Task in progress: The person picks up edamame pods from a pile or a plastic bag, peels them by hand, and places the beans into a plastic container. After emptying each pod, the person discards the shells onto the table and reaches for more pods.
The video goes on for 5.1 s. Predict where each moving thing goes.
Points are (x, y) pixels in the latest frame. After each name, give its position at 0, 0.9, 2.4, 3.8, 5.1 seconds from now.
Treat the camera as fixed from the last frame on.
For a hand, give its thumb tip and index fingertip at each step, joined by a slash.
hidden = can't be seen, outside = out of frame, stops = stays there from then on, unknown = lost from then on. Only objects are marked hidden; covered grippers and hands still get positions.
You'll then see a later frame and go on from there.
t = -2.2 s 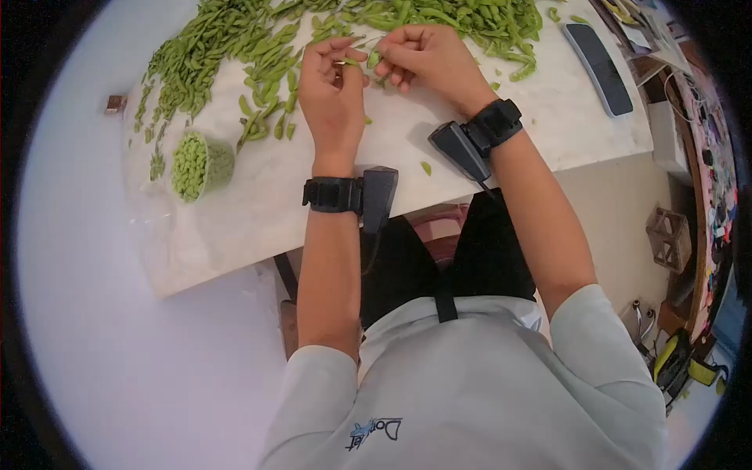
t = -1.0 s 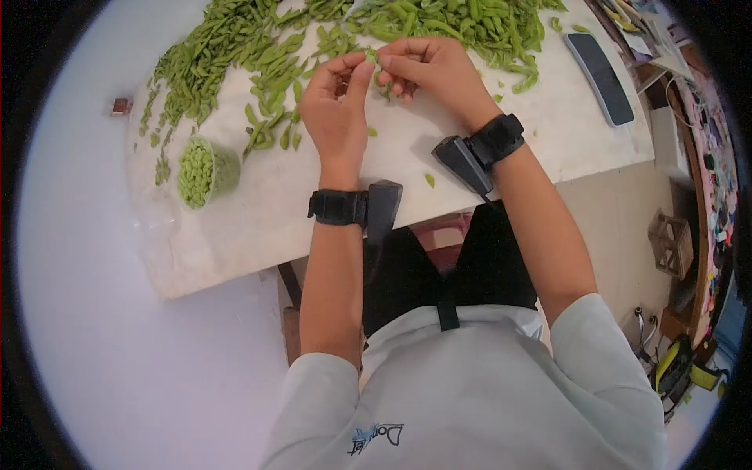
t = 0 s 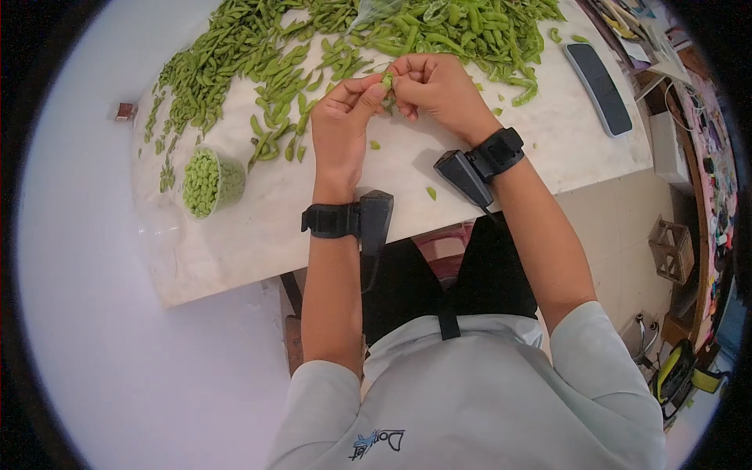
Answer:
left hand: (381, 88)/(381, 82) (367, 82)/(352, 78) (197, 212)/(206, 196) (378, 66)/(380, 50) (387, 70)/(382, 58)
right hand: (393, 84)/(391, 91) (407, 60)/(404, 52) (423, 44)/(412, 58) (402, 60)/(393, 58) (398, 52)/(398, 65)

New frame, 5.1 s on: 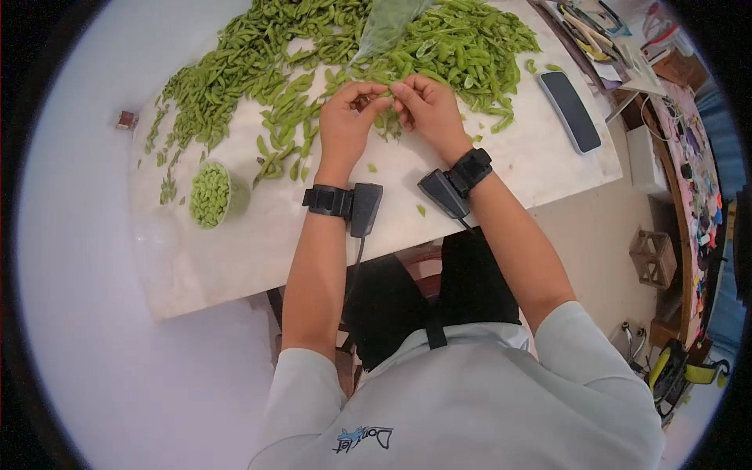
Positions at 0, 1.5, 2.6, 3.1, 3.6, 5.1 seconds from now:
green edamame pod: (387, 94) (379, 93) (440, 64) hidden hidden hidden
left hand: (386, 102)/(382, 91) (372, 94)/(369, 85) (389, 103)/(387, 91) (374, 95)/(373, 83) (383, 98)/(382, 90) (381, 98)/(381, 84)
right hand: (396, 87)/(395, 98) (389, 94)/(388, 98) (431, 72)/(429, 84) (394, 94)/(387, 95) (398, 90)/(394, 90) (401, 90)/(393, 97)

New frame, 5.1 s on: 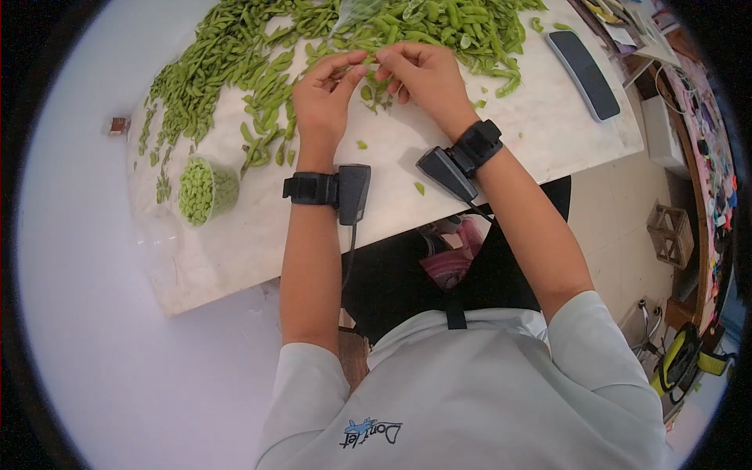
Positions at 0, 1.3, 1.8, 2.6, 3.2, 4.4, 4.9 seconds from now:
left hand: (363, 67)/(362, 52) (362, 65)/(368, 62) (359, 64)/(358, 59) (358, 63)/(354, 60) (362, 64)/(361, 57) (340, 66)/(330, 53) (180, 226)/(176, 222)
right hand: (383, 55)/(377, 63) (376, 73)/(380, 76) (372, 87)/(380, 86) (367, 76)/(367, 70) (376, 64)/(373, 70) (428, 30)/(430, 11) (424, 42)/(413, 43)

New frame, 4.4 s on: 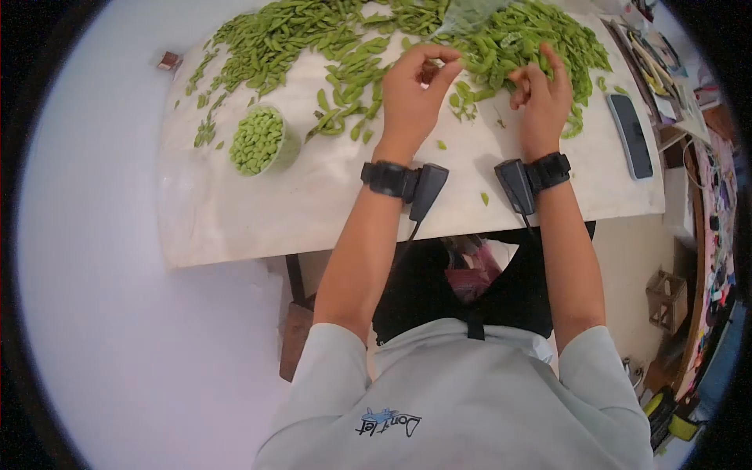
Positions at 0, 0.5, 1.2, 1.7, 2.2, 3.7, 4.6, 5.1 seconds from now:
green edamame pod: hidden hidden hidden hidden hidden (455, 47) (461, 56) (472, 63)
left hand: (456, 69)/(448, 54) (231, 169)/(227, 164) (243, 136)/(256, 133) (354, 12)/(345, 2) (382, 23)/(377, 18) (457, 59)/(451, 47) (460, 56)/(457, 48) (474, 65)/(469, 57)
right hand: (532, 66)/(534, 50) (524, 74)/(516, 72) (518, 74)/(509, 74) (508, 79)/(496, 82) (503, 80)/(492, 82) (485, 75)/(473, 82) (480, 79)/(474, 88) (484, 76)/(476, 89)

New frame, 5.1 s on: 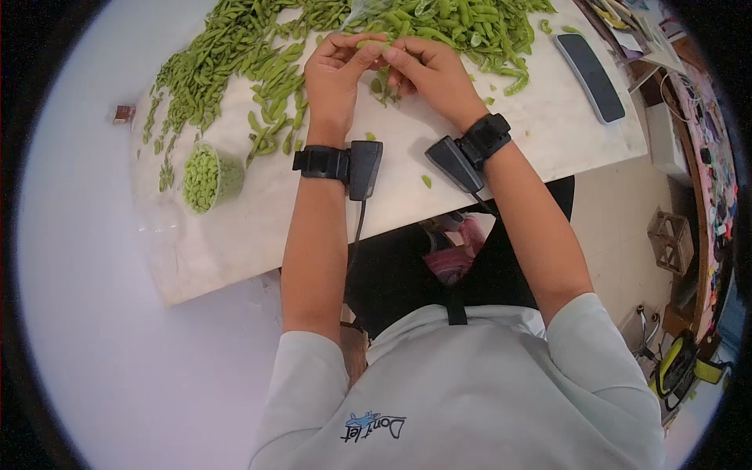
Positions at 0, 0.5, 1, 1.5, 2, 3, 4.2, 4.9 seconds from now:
green edamame pod: (372, 45) (375, 50) (383, 54) (391, 50) (387, 47) (391, 57) (392, 42) (390, 50)
left hand: (375, 46)/(369, 39) (378, 51)/(361, 55) (383, 53)/(359, 59) (388, 50)/(367, 65) (379, 39)/(375, 51) (380, 43)/(396, 47) (393, 55)/(382, 33) (353, 43)/(354, 38)
right hand: (387, 54)/(386, 70) (391, 61)/(396, 72) (392, 62)/(396, 68) (395, 63)/(395, 67) (394, 56)/(404, 66) (402, 52)/(418, 84) (411, 43)/(424, 68) (409, 47)/(422, 72)

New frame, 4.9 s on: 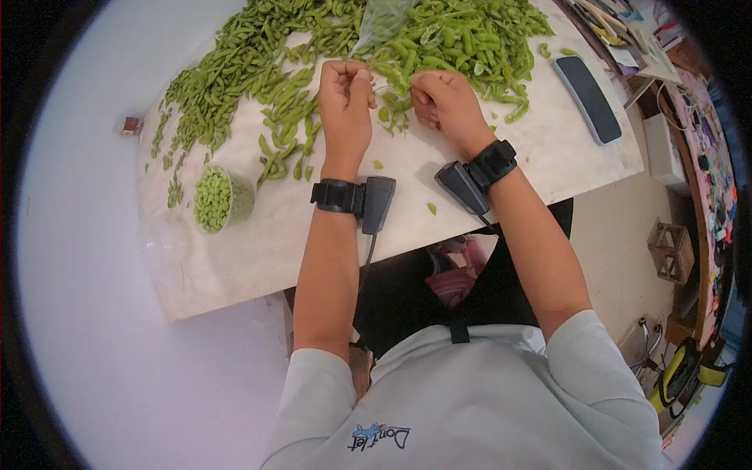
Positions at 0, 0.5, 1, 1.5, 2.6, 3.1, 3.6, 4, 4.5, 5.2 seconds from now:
green edamame pod: (398, 81) (397, 84) (398, 86) (400, 87) (388, 88) (383, 87) (387, 87) (383, 87) hidden hidden
green edamame pod: hidden hidden hidden hidden hidden hidden hidden hidden (383, 79) (367, 87)
left hand: (363, 73)/(364, 68) (316, 124)/(302, 113) (204, 225)/(197, 226) (273, 132)/(284, 131) (381, 94)/(382, 86) (263, 161)/(262, 153) (203, 235)/(205, 228) (334, 107)/(330, 97) (332, 82)/(332, 77) (369, 97)/(363, 79)
right hand: (416, 78)/(428, 103) (413, 80)/(426, 102) (412, 80)/(429, 101) (410, 82)/(426, 104) (393, 94)/(393, 101) (392, 91)/(395, 100) (393, 91)/(394, 101) (393, 90)/(393, 101) (398, 94)/(392, 86) (392, 93)/(390, 106)

